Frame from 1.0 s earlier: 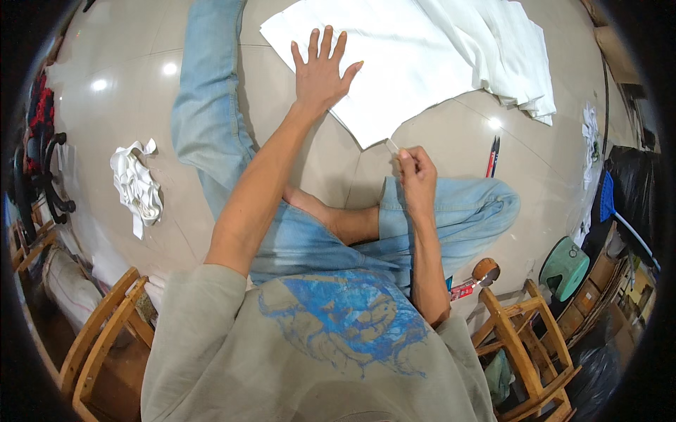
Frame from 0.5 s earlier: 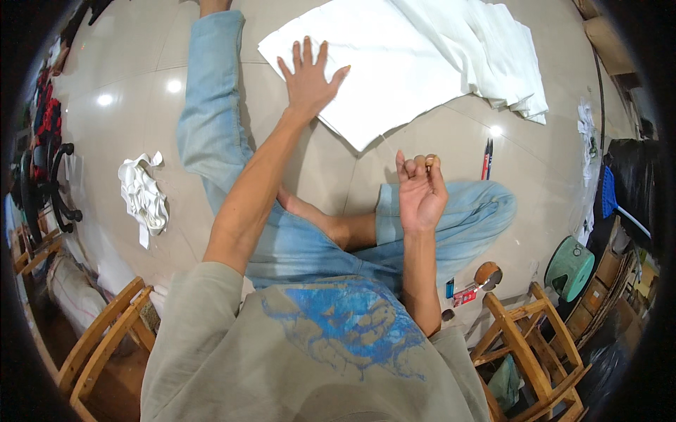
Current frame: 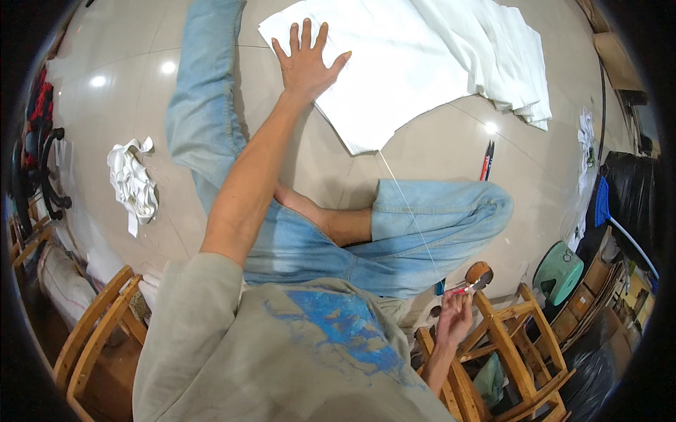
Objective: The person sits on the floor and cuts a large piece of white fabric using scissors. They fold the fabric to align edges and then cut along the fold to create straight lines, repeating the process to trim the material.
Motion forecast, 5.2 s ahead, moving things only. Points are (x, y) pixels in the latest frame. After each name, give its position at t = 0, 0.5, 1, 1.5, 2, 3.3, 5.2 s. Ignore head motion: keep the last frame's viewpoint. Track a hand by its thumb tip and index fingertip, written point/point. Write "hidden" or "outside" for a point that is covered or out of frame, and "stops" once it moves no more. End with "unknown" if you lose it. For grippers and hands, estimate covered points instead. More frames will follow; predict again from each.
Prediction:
large white fabric: (412, 61) (409, 55) (406, 49) (411, 57) (409, 56) (404, 47) (404, 45)
thin white thread: (410, 216) (374, 155) (394, 135) (411, 198) (366, 150) (395, 191) (396, 167)
right hand: (470, 293)/(465, 295) (380, 165)/(393, 161) (421, 142)/(411, 148) (462, 263)/(457, 266) (396, 170)/(411, 166) (450, 243)/(438, 253) (427, 184)/(419, 187)

